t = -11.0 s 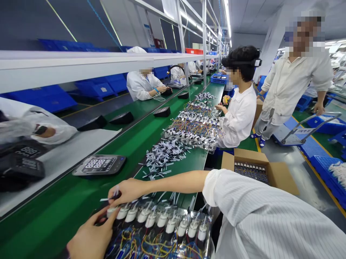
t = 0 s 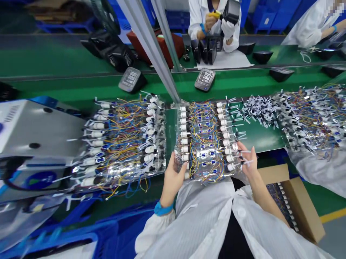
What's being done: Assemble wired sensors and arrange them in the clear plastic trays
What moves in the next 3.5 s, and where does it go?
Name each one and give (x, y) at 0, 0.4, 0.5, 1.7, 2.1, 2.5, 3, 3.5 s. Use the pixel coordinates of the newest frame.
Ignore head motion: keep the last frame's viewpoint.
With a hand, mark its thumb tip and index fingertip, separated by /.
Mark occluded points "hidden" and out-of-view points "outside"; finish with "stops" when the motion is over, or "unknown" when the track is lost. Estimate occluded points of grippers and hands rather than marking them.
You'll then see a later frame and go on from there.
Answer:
black connector with white tubes: hidden hidden hidden hidden (200, 174) (174, 169) (171, 174) (174, 174)
right hand: (252, 146)/(237, 143) (256, 137)/(241, 137) (258, 137)/(244, 138) (256, 115)/(255, 119) (201, 181)/(202, 181) (189, 173)/(189, 174) (190, 179)/(189, 178) (194, 173)/(192, 173)

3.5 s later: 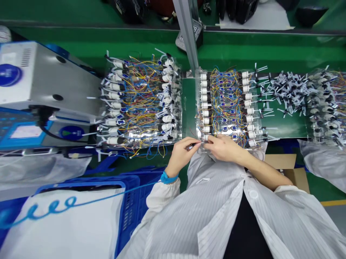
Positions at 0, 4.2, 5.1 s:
black connector with white tubes: (191, 146) (199, 153) (197, 149)
left hand: (200, 145)/(201, 144) (206, 149)/(205, 151) (206, 145)/(206, 147)
right hand: (210, 148)/(207, 147) (205, 154)/(204, 145) (208, 151)/(203, 142)

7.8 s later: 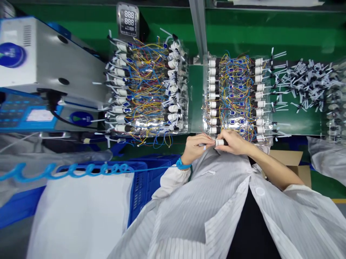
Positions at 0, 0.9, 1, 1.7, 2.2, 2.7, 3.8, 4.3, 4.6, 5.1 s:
white cylindrical wired sensor: (220, 143) (211, 140) stops
black connector with white tubes: hidden hidden hidden (290, 123) (199, 128) (206, 130) (205, 134) stops
left hand: (214, 144)/(215, 144) (205, 143)/(208, 142) (205, 143)/(208, 143) (201, 148)/(204, 134) (197, 129)/(201, 124) (212, 129)/(214, 127) (211, 132)/(213, 132) (211, 133)/(213, 133) (210, 133)/(211, 132) (211, 134)/(213, 135)
right hand: (215, 148)/(217, 141) (243, 136)/(243, 127) (274, 116)/(273, 112) (288, 119)/(287, 121) (212, 132)/(211, 133) (218, 133)/(214, 125) (215, 136)/(210, 129) stops

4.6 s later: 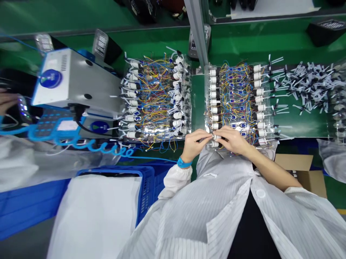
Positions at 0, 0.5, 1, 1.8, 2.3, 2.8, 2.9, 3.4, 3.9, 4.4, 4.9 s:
black connector with white tubes: hidden hidden hidden hidden (310, 114) (254, 122) (233, 127) (200, 126) (201, 128) (200, 129) (200, 131)
left hand: (212, 137)/(213, 136) (213, 138)/(214, 139) (211, 136)/(213, 132) (200, 133)/(201, 127) (194, 133)/(195, 128) (224, 139)/(225, 125) (230, 142)/(229, 129) (207, 126)/(204, 125) (210, 128)/(203, 126) (210, 128)/(202, 128) (211, 130)/(204, 132)
right hand: (216, 141)/(211, 134) (216, 141)/(211, 136) (214, 139)/(209, 135) (299, 111)/(298, 109) (310, 116)/(310, 113) (256, 125)/(259, 121) (233, 129)/(234, 126) (214, 132)/(210, 133) (213, 130)/(211, 127) (212, 133)/(211, 125) (212, 134)/(209, 129)

